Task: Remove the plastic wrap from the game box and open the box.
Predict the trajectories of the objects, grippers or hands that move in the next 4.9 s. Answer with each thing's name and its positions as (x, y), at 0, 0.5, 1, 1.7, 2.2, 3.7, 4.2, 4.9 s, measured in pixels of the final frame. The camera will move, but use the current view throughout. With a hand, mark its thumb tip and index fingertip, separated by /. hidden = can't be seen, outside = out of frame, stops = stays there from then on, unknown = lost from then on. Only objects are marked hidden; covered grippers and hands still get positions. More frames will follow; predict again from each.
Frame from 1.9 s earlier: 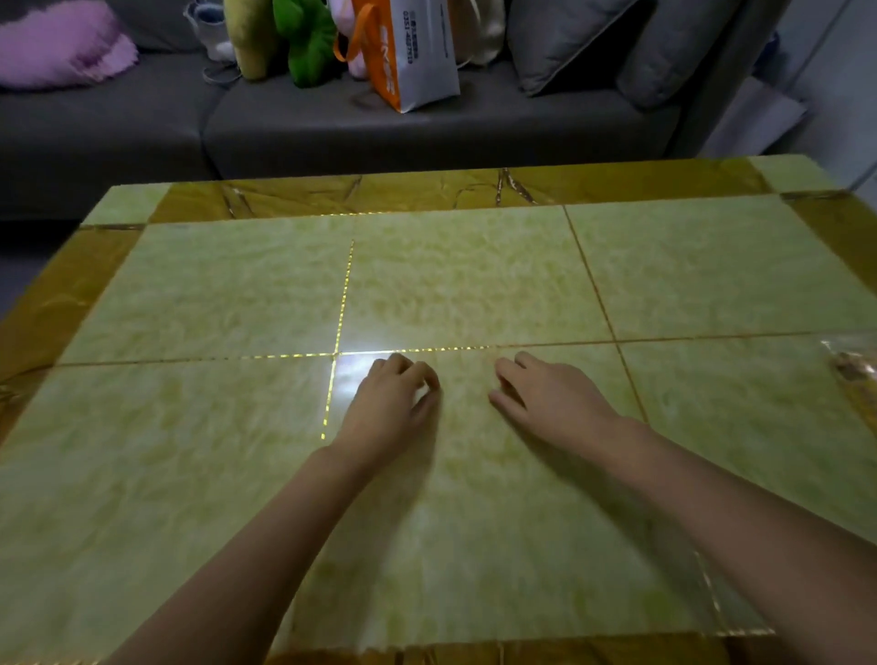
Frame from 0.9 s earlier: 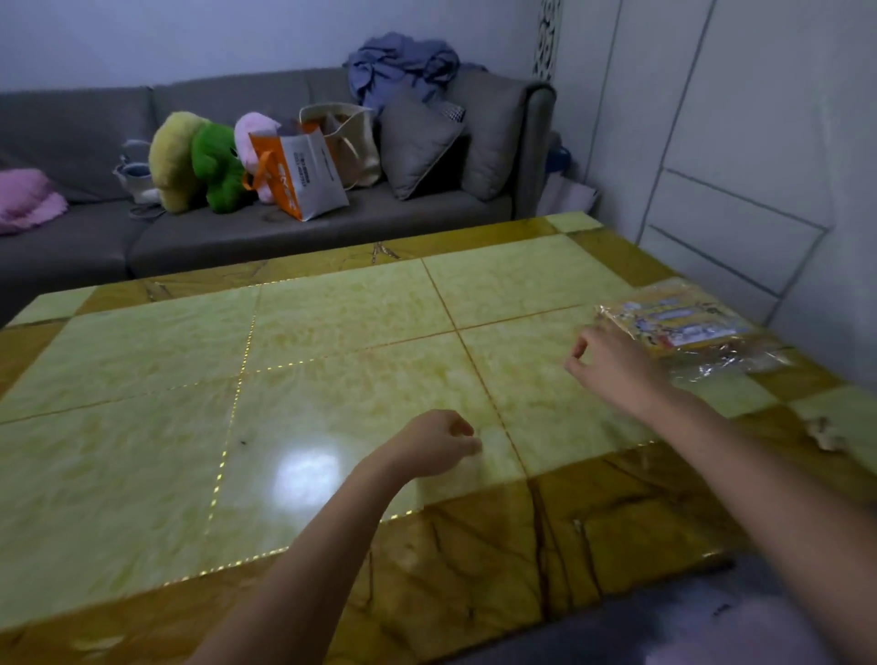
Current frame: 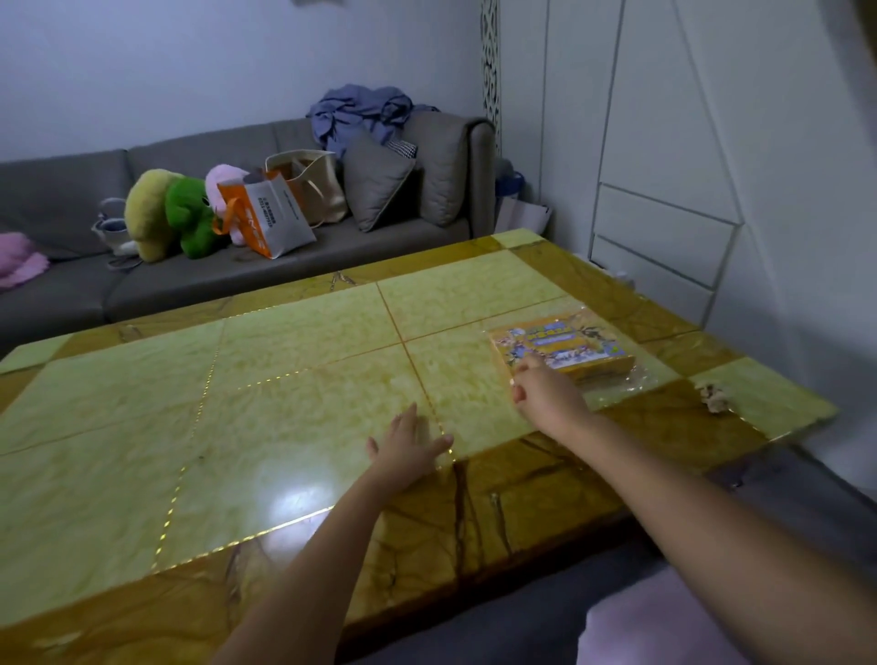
orange game box: (559, 348) (443, 413) (458, 407) (428, 443) (385, 498) (405, 497) (395, 491) (390, 455)
clear plastic wrap: (566, 357) (450, 425) (467, 422) (423, 449) (374, 514) (398, 518) (380, 520) (382, 482)
left hand: (450, 435)/(413, 399) (428, 501)/(387, 420) (433, 499)/(392, 420) (369, 428)/(364, 416) (339, 414)/(352, 424) (359, 450)/(376, 426) (373, 458)/(375, 426) (368, 431)/(368, 401)
right hand: (525, 399)/(521, 402) (440, 399)/(447, 401) (492, 382)/(494, 369) (443, 338)/(453, 275) (432, 392)/(430, 379) (400, 441)/(394, 443) (442, 421)/(434, 427) (456, 435)/(443, 449)

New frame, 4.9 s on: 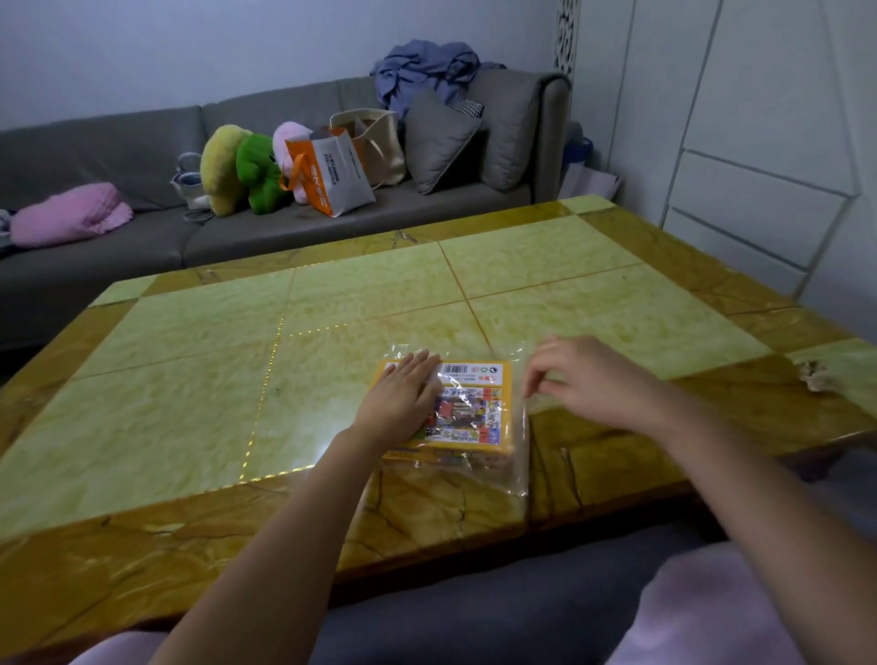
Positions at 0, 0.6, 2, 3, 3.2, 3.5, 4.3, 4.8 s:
orange game box: (449, 409) (440, 410) (680, 229) (752, 228) (747, 226) (713, 226) (448, 331) (417, 360)
clear plastic wrap: (454, 425) (513, 411) (534, 252) (719, 278) (744, 285) (620, 281) stops
left hand: (438, 378)/(436, 351) (403, 382)/(381, 366) (460, 326)/(467, 329) (637, 300)/(618, 318) (666, 304)/(644, 335) (615, 264)/(635, 288) (368, 329)/(392, 356) (346, 400)/(359, 387)
right hand: (534, 385)/(520, 397) (590, 395)/(568, 392) (705, 264)/(704, 272) (771, 260)/(766, 269) (764, 258)/(757, 270) (730, 258)/(727, 265) (533, 336)/(512, 302) (472, 343)/(483, 341)

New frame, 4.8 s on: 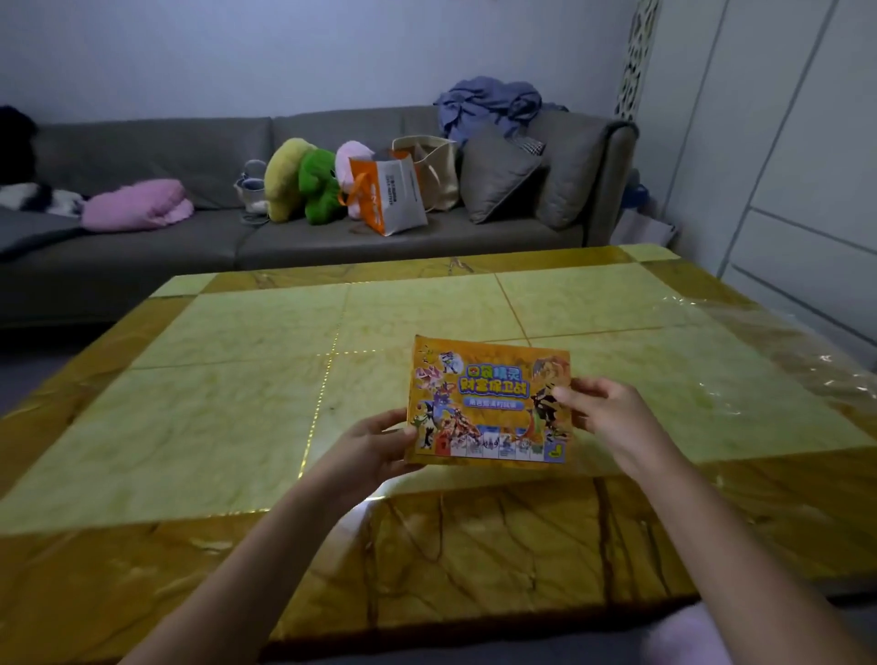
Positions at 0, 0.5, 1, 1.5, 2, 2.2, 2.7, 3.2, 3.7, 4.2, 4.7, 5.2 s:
orange game box: (489, 402) (477, 405) (447, 398) (461, 412) (445, 417) (448, 436) (443, 421) (437, 423) (440, 433) (443, 429) (499, 425) (458, 459)
left hand: (414, 435)/(426, 422) (416, 428)/(423, 409) (387, 403)/(398, 391) (405, 422)/(397, 403) (390, 438)/(381, 408) (395, 449)/(381, 419) (397, 450)/(380, 421) (378, 444)/(369, 421) (364, 403)/(367, 411) (357, 394)/(369, 412) (366, 403)/(373, 431) (467, 527)/(453, 383)
right hand: (550, 392)/(558, 389) (549, 411)/(542, 401) (525, 405)/(532, 373) (545, 409)/(540, 385) (531, 405)/(525, 410) (532, 431)/(532, 428) (550, 415)/(562, 405) (535, 434)/(523, 414) (523, 413)/(511, 430) (519, 424)/(507, 427) (569, 405)/(547, 410) (533, 433)/(519, 437)

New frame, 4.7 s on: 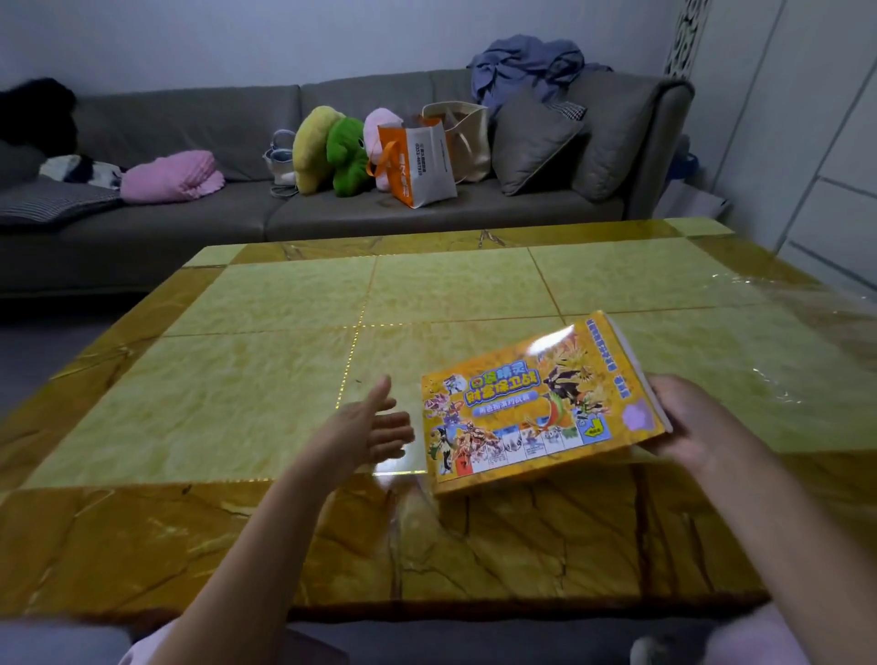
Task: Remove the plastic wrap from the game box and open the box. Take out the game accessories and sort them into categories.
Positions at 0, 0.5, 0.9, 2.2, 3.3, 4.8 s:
orange game box: (532, 404) (487, 437) (482, 437) (382, 408) (670, 301) (713, 348)
folded colorful game board: hidden hidden hidden (550, 383) (446, 390) (461, 397)
clear plastic tray with game pieces: hidden hidden hidden (567, 424) (451, 435) (451, 435)
left hand: (393, 376)/(400, 405) (496, 508)/(484, 359) (495, 499)/(502, 368) (408, 459)/(392, 333) (641, 326)/(643, 333) (438, 394)/(386, 408)
right hand: (609, 387)/(586, 390) (568, 415)/(554, 418) (560, 426)/(542, 421) (597, 354)/(621, 375) (738, 308)/(730, 288) (559, 416)/(551, 378)

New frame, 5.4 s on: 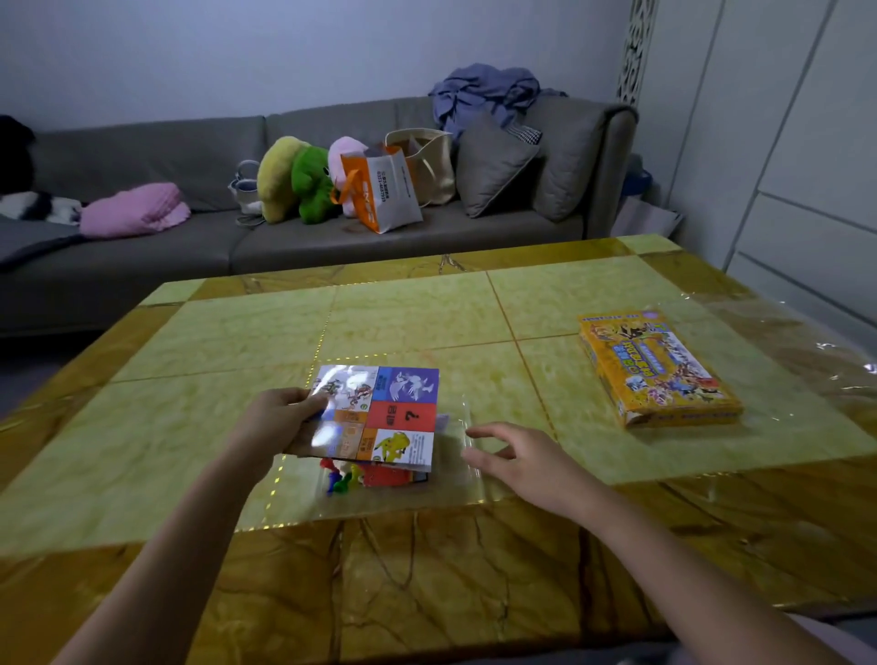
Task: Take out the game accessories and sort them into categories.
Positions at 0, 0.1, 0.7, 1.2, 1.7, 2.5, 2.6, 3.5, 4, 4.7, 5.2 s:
folded colorful game board: (373, 414) (380, 416) (409, 413) (518, 383) (507, 386) stops
tan instruction booklet: hidden hidden (362, 471) (350, 418) (401, 424) (594, 471) stops
clear plastic tray with game pieces: (397, 473) (397, 473) (397, 473) (397, 473) (397, 473) (407, 466) (408, 470) (391, 526) (403, 513) (398, 505) (387, 496)
stack of red cards: (391, 476) (391, 476) (391, 476) (391, 476) (391, 476) (391, 476) (391, 476) (391, 476) (393, 521) (398, 501) (410, 477)
left hand: (326, 399)/(328, 408) (335, 398)/(338, 410) (339, 420)/(343, 430) (316, 412)/(323, 412) (365, 406)/(372, 393) (331, 450)/(347, 424) (334, 454)/(351, 434) (371, 506)/(374, 474) (392, 561)/(391, 474) (401, 546)/(401, 470) (389, 583)/(384, 470)
right hand: (458, 447)/(461, 423) (460, 432)/(460, 423) (452, 388)/(452, 393) (544, 392)/(541, 384) (412, 408)/(419, 382) (537, 426)/(544, 385) (470, 432)/(463, 375) (407, 470)/(403, 456) (400, 492)/(440, 501) (379, 507)/(437, 476) (352, 503)/(426, 453)

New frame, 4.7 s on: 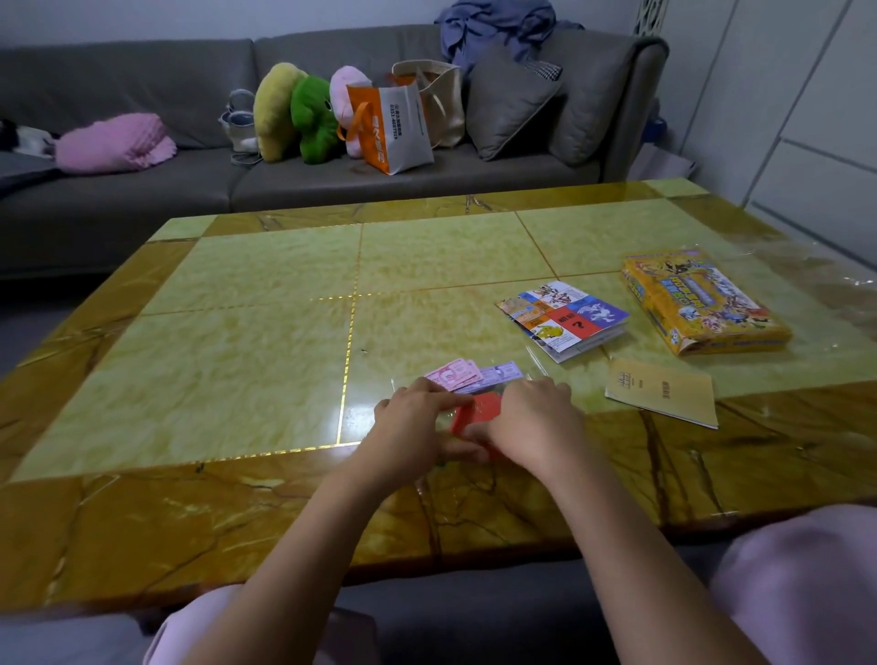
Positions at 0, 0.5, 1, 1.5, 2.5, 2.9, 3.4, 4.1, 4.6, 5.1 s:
clear plastic tray with game pieces: (473, 422) (462, 415) (458, 412) (444, 410) (458, 399) stops
stack of red cards: (477, 417) (480, 399) (467, 380) (481, 381) (603, 398) (595, 391) (510, 274) (474, 281) stops
pink and purple play money: (471, 376) (471, 376) (471, 376) (471, 376) (471, 376) (471, 376) (445, 331) (417, 327) (416, 336) (419, 346)
left hand: (488, 455)/(476, 390) (479, 487)/(458, 390) (478, 479)/(452, 381) (452, 480)/(442, 374) (583, 448)/(566, 371) (572, 429)/(571, 375) (418, 359)/(412, 348) (407, 380)/(410, 368) (409, 391)/(412, 360) (417, 395)/(438, 360)
right hand: (462, 422)/(509, 396) (430, 420)/(488, 378) (463, 398)/(500, 350) (462, 377)/(476, 370) (584, 419)/(587, 355) (586, 399)/(572, 351) (511, 279)/(504, 250) (475, 262)/(470, 254) (474, 333)/(476, 339) (464, 355)/(446, 346)

